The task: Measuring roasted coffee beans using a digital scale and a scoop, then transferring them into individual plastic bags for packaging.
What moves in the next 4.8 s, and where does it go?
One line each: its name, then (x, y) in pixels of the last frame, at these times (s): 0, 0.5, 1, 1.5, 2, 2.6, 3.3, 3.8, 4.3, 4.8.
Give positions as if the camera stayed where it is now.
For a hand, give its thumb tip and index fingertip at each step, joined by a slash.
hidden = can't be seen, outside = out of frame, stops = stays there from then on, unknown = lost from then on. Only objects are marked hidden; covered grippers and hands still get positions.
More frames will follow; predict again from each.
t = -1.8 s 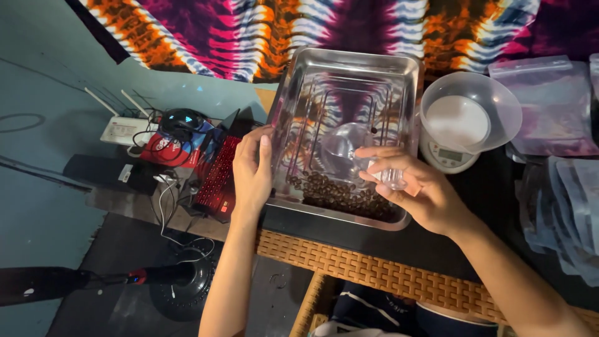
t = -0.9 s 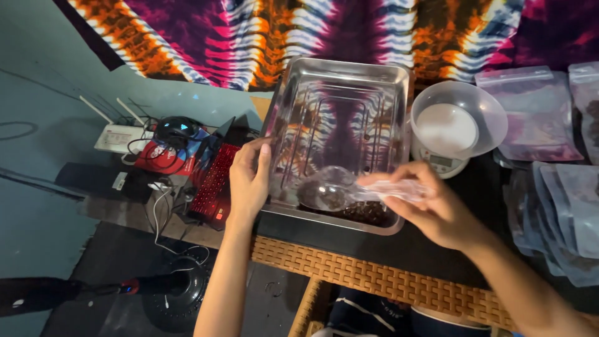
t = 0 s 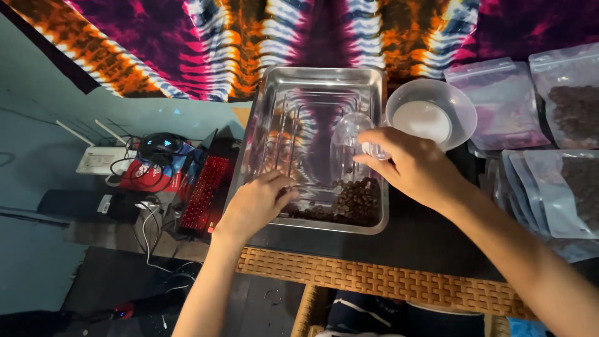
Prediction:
clear plastic scoop: (356, 146) (365, 170) (366, 175) (406, 192) (383, 208) (425, 210) (422, 212) (423, 217) (434, 207) (434, 208)
bunch of loose roasted coffee beans: (354, 201) (353, 210) (356, 210) (351, 212) (356, 208) (393, 200) (392, 202) (408, 211) (406, 198) (406, 200)
left hand: (297, 193)/(291, 183) (318, 203)/(314, 186) (323, 218)/(323, 202) (337, 218)/(340, 204) (351, 198)/(353, 181) (350, 220)/(335, 181) (348, 199)/(350, 193) (418, 213)/(420, 189) (354, 194)/(355, 172) (366, 222)/(372, 214)
right hand: (360, 166)/(363, 142) (372, 185)/(377, 164) (353, 166)/(367, 156) (435, 158)/(444, 164) (435, 210)/(419, 208) (499, 235)/(475, 230) (491, 240)/(472, 232) (489, 242)/(469, 235) (502, 240)/(480, 233) (502, 238)/(482, 233)

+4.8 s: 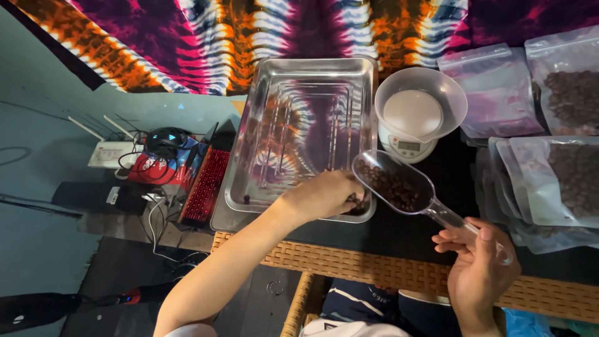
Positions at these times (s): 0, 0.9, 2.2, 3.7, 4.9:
left hand: (353, 209)/(359, 202) (382, 179)/(391, 172) (360, 206)/(361, 185) (340, 159)/(341, 156) (352, 182)/(356, 182)

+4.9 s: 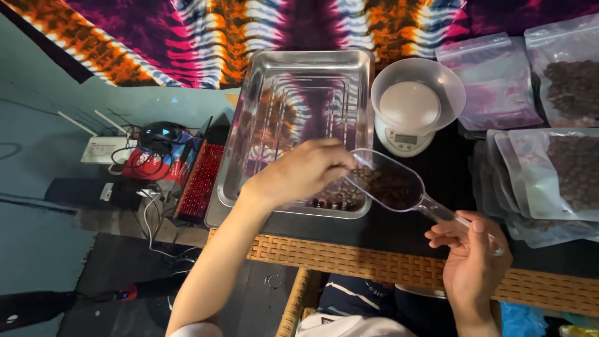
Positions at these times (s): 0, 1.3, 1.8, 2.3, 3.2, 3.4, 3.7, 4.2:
left hand: (348, 177)/(352, 177) (347, 204)/(358, 195) (342, 178)/(350, 176) (321, 181)/(322, 166) (349, 203)/(356, 198) (345, 201)/(356, 196) (334, 175)/(341, 173) (348, 149)/(369, 146)

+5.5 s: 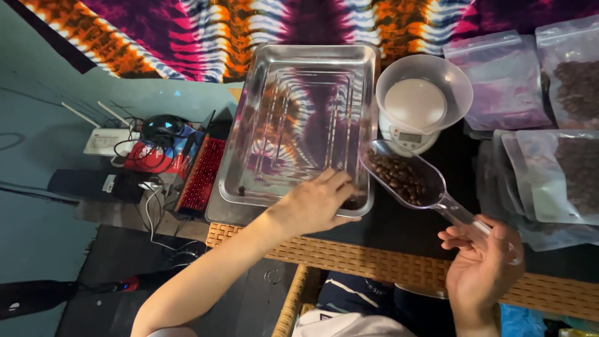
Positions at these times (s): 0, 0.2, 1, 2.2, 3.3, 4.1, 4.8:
clear plastic scoop: (431, 191) (432, 192) (427, 191) (425, 191) (424, 193) (423, 194) (414, 201)
bunch of loose roasted coffee beans: (397, 176) (398, 177) (394, 177) (393, 178) (392, 180) (392, 182) (394, 195)
left hand: (352, 222)/(351, 189) (334, 205)/(344, 200) (357, 165)/(338, 189) (342, 182)/(349, 183) (353, 203)/(356, 186) (348, 216)/(343, 198) (396, 179)/(380, 175)
right hand: (499, 228)/(479, 219) (498, 228)/(479, 220) (491, 226)/(473, 217) (491, 227)/(472, 217) (490, 226)/(471, 217) (489, 227)/(470, 218) (481, 228)/(461, 219)

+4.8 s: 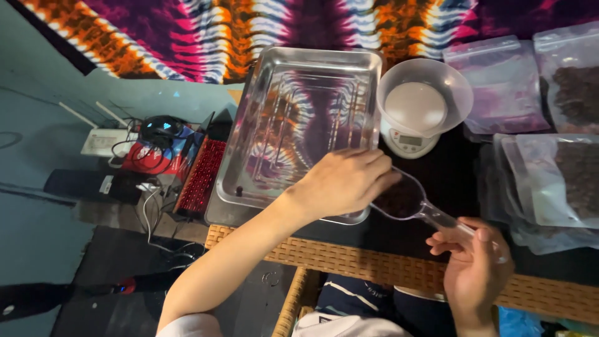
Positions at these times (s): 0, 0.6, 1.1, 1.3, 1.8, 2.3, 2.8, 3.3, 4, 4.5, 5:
clear plastic scoop: (414, 203) (412, 201) (415, 199) (415, 199) (414, 198) (414, 199) (398, 211) (395, 207) (397, 205) (412, 205) (567, 101)
bunch of loose roasted coffee beans: (393, 197) (382, 189) (383, 186) (384, 187) (384, 186) (383, 186) (364, 202) (362, 198) (366, 195) (379, 192) (512, 87)
left hand: (396, 181)/(380, 177) (350, 155)/(360, 137) (331, 203)/(329, 208) (339, 198)/(339, 201) (339, 233)/(340, 215) (343, 200)/(353, 195) (255, 162)/(259, 159) (243, 184)/(237, 188) (304, 177)/(308, 177) (382, 123)/(368, 118) (379, 120)/(372, 121)
right hand: (480, 230)/(460, 221) (481, 230)/(461, 220) (483, 228)/(463, 220) (484, 228)/(464, 219) (483, 227)/(463, 219) (481, 228)/(462, 220) (471, 234)/(452, 224) (464, 231)/(447, 221) (464, 230)/(447, 218) (493, 236)/(471, 223) outside

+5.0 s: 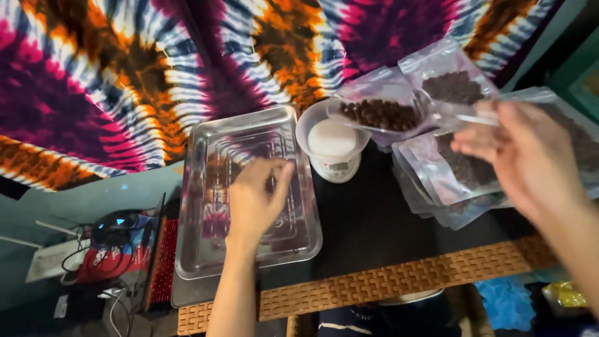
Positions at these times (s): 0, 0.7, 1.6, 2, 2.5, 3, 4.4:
clear plastic scoop: (416, 114) (397, 100) (401, 103) (399, 103) (396, 101) (396, 97) (383, 96)
bunch of loose roasted coffee beans: (379, 114) (369, 106) (369, 116) (359, 119) (345, 125) (328, 134) (333, 133)
left hand: (289, 168)/(288, 168) (326, 222)/(316, 206) (319, 197)/(312, 179) (318, 196)/(312, 180) (317, 197)/(312, 181) (317, 196)/(310, 180) (309, 184)/(304, 183)
right hand: (503, 106)/(478, 112) (462, 78)/(441, 85) (442, 78)/(433, 90) (441, 79)/(429, 86) (441, 78)/(429, 85) (445, 71)/(435, 80) (427, 104)/(426, 96)

